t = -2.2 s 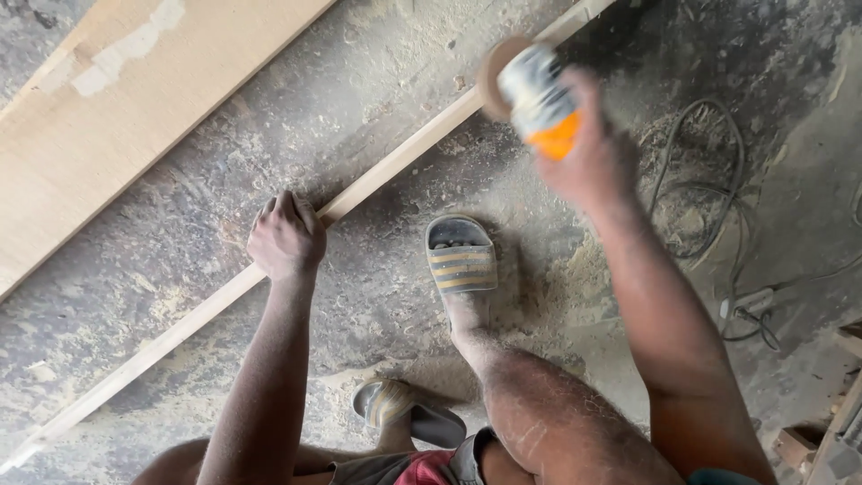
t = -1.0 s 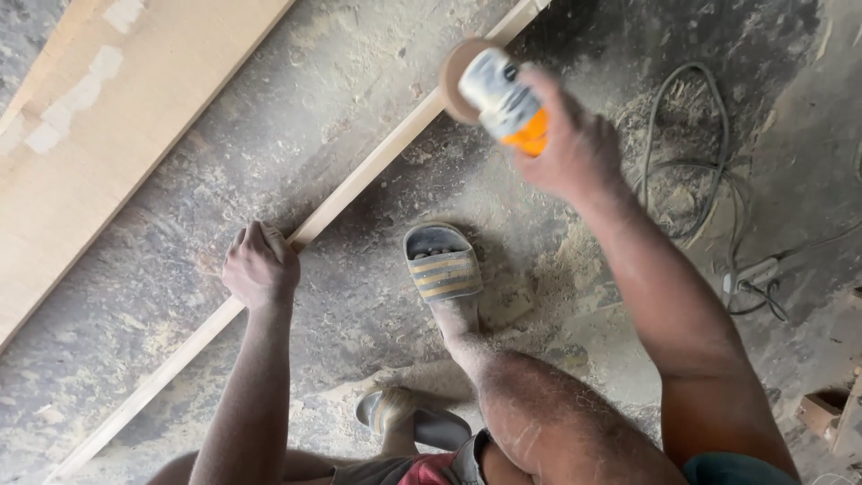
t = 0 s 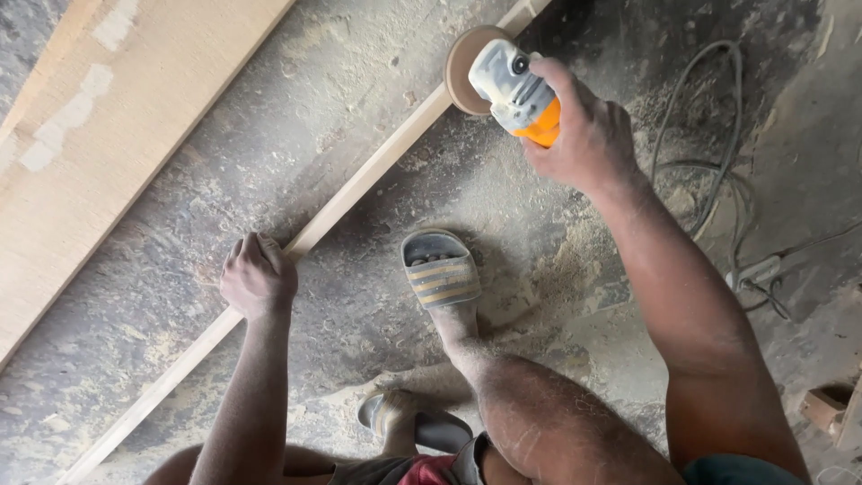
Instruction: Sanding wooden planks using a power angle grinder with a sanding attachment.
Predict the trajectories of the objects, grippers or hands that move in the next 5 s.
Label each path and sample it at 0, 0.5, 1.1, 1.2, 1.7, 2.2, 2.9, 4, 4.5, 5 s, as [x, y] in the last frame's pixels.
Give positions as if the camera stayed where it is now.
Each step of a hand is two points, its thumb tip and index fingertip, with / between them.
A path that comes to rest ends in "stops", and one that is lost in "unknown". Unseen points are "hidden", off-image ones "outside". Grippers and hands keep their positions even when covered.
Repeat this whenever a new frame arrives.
orange angle grinder with sanding disc: [523, 105] [664, 25] [649, 141] [639, 151] [547, 129] [672, 38] [669, 161] [406, 207] [392, 207] [363, 217]
long narrow wooden plank: [321, 226] [325, 222] [326, 199] [313, 208] [344, 220] [348, 222] [380, 216] [439, 71] [446, 61] [445, 62]
left hand: [256, 236]/[268, 258] [259, 235]/[270, 257] [290, 227]/[262, 222] [309, 232]/[277, 214] [310, 242]/[312, 233] [312, 245]/[317, 241] [276, 348]/[253, 323] [257, 213]/[297, 208] [215, 238]/[301, 202] [209, 238]/[301, 198]
right hand: [531, 132]/[540, 64] [650, 22]/outside [621, 160]/[688, 99] [625, 171]/[679, 105] [548, 158]/[572, 93] [660, 57]/[701, 14] [672, 162]/[661, 128] [416, 241]/[422, 171] [407, 235]/[403, 167] [384, 243]/[372, 180]

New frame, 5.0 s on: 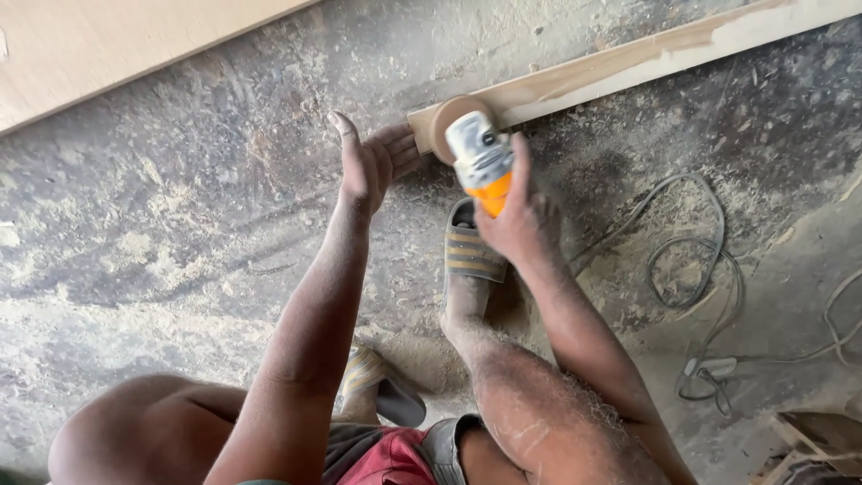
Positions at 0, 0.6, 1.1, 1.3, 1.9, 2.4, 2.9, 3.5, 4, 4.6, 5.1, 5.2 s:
orange angle grinder with sanding disc: [483, 164] [502, 152] [507, 135] [461, 142] [634, 112] [576, 139] [691, 125] [569, 143] [764, 126] [735, 108] [623, 117] [595, 121]
long narrow wooden plank: [633, 63] [638, 62] [632, 68] [636, 68] [571, 89] [593, 83] [540, 98] [582, 83] [565, 95] [558, 100] [550, 100] [532, 102]
left hand: [328, 115]/[414, 124] [329, 116]/[416, 123] [334, 118]/[420, 124] [333, 116]/[421, 124] [356, 110]/[425, 124] [426, 127]/[428, 131] stops
right hand: [485, 197]/[517, 133] [503, 189]/[536, 121] [507, 173]/[538, 104] [474, 178]/[497, 111] [620, 155]/[679, 85] [574, 174]/[620, 113] [676, 159]/[741, 100] [561, 173]/[611, 120] [745, 144]/[813, 106] [711, 140]/[786, 89] [611, 157]/[670, 90] [599, 158]/[644, 95]

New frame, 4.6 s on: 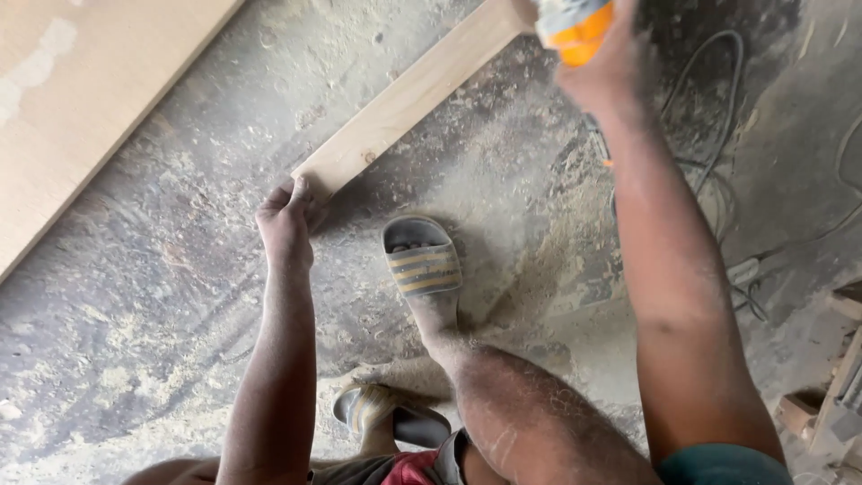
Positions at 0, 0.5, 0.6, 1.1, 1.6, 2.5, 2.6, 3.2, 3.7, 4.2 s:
orange angle grinder with sanding disc: [579, 30] [465, 93] [443, 108] [606, 67] [377, 208] [487, 92] [511, 70] [474, 86] [387, 160] [535, 70]
long narrow wooden plank: [411, 97] [403, 100] [386, 111] [390, 125] [382, 127] [348, 158] [352, 155] [345, 159] [331, 174] [342, 162]
left hand: [298, 181]/[306, 183] [296, 183]/[302, 184] [297, 179]/[305, 181] [201, 276]/[205, 273] [231, 201]/[190, 189] [235, 209]/[198, 187] [232, 202]/[200, 183] stops
right hand: [574, 70]/outside [479, 133]/[490, 51] [469, 138]/[470, 66] [580, 93]/[657, 15] [405, 234]/[389, 172] [503, 131]/[514, 47] [522, 118]/[544, 26] [487, 131]/[501, 38] [419, 196]/[407, 122] [543, 117]/[570, 23]

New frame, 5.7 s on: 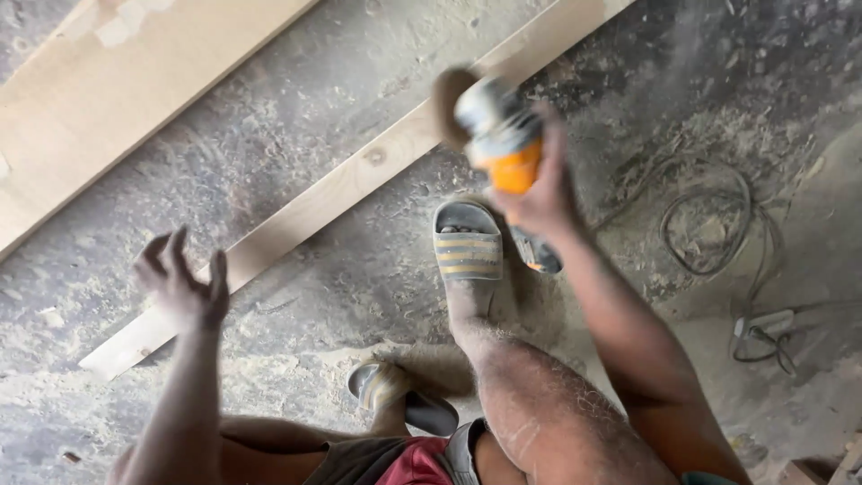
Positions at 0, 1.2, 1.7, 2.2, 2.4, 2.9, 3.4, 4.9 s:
orange angle grinder with sanding disc: [506, 151] [403, 173] [633, 41] [428, 163] [462, 160] [707, 47] [519, 87] [630, 71]
long narrow wooden plank: [377, 159] [348, 182] [349, 177] [353, 174] [357, 171] [359, 171] [355, 174] [311, 196]
left hand: [215, 247]/[185, 226] [278, 175]/[249, 151] [280, 170]/[252, 147] [278, 173]/[244, 151] [281, 170]/[246, 149] [286, 172]/[252, 149] [299, 181]/[263, 151] [291, 173]/[266, 144]
right hand: [496, 190]/[532, 104] [437, 197]/[424, 128] [624, 82]/outside [463, 190]/[446, 116] [493, 181]/[480, 113] [691, 67]/[748, 21] [537, 126]/[554, 45] [614, 118]/[678, 24]

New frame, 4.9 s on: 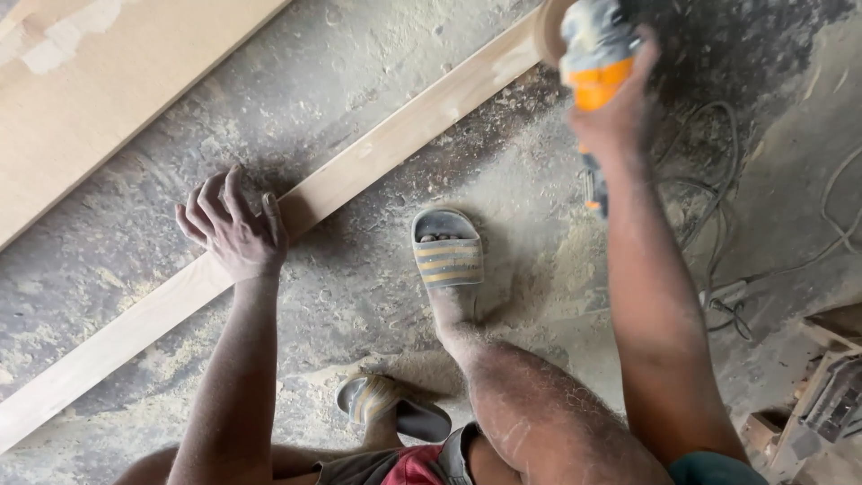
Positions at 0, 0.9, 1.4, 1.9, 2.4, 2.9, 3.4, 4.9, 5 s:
orange angle grinder with sanding disc: [598, 73] [544, 80] [605, 67] [595, 59] [525, 81] [608, 62] [351, 208] [642, 147] [642, 150]
long narrow wooden plank: [290, 216] [302, 213] [303, 209] [308, 208] [307, 208] [298, 213] [389, 131] stops
left hand: [266, 193]/[237, 165] [270, 188]/[243, 166] [267, 186]/[242, 167] [269, 186]/[244, 165] [268, 187]/[241, 167] [263, 186]/[237, 167] [204, 220]/[186, 190] [386, 194]/[366, 157] [335, 210]/[290, 172]
right hand: [586, 119]/[641, 26] [548, 122]/[576, 40] [593, 109]/[648, 28] [589, 105]/[635, 19] [529, 121]/[556, 39] [602, 98]/[652, 20] [391, 224]/[364, 162] [624, 164]/[668, 122] [621, 167]/[663, 121]

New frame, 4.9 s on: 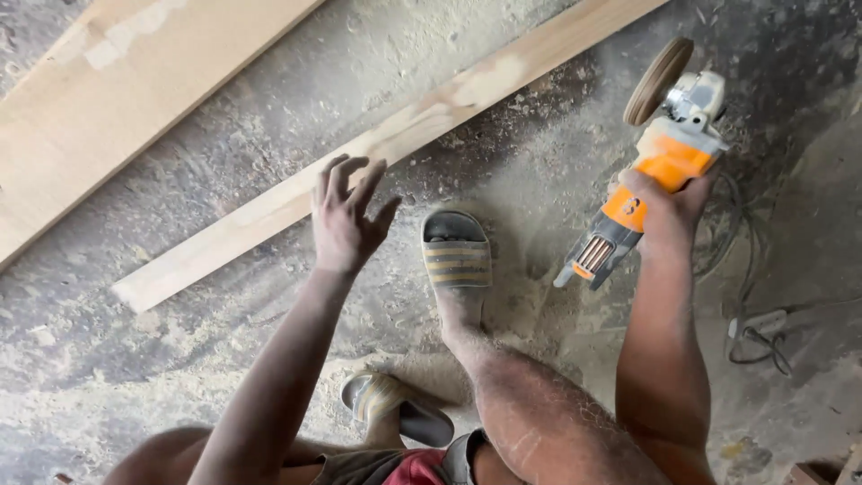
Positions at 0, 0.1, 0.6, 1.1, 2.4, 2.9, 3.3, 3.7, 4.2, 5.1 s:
orange angle grinder with sanding disc: [657, 164] [658, 167] [609, 170] [517, 179] [445, 162] [453, 153] [453, 159] [553, 110] [448, 138] [514, 139]
long narrow wooden plank: [397, 137] [397, 137] [428, 124] [517, 68] [537, 67] [527, 75] [519, 87] [484, 102] [501, 95] [511, 84]
left hand: [400, 197]/[383, 160] [350, 209]/[310, 170] [216, 275]/[170, 246] [322, 173]/[274, 140] [365, 178]/[258, 134] stops
right hand: [639, 181]/[686, 141] [635, 183]/[681, 140] [581, 183]/[622, 138] [495, 205]/[547, 135] [458, 201]/[472, 131] [462, 193]/[485, 124] [464, 197]/[482, 128] [555, 152]/[588, 74] [469, 174]/[476, 103] [529, 176]/[547, 109]

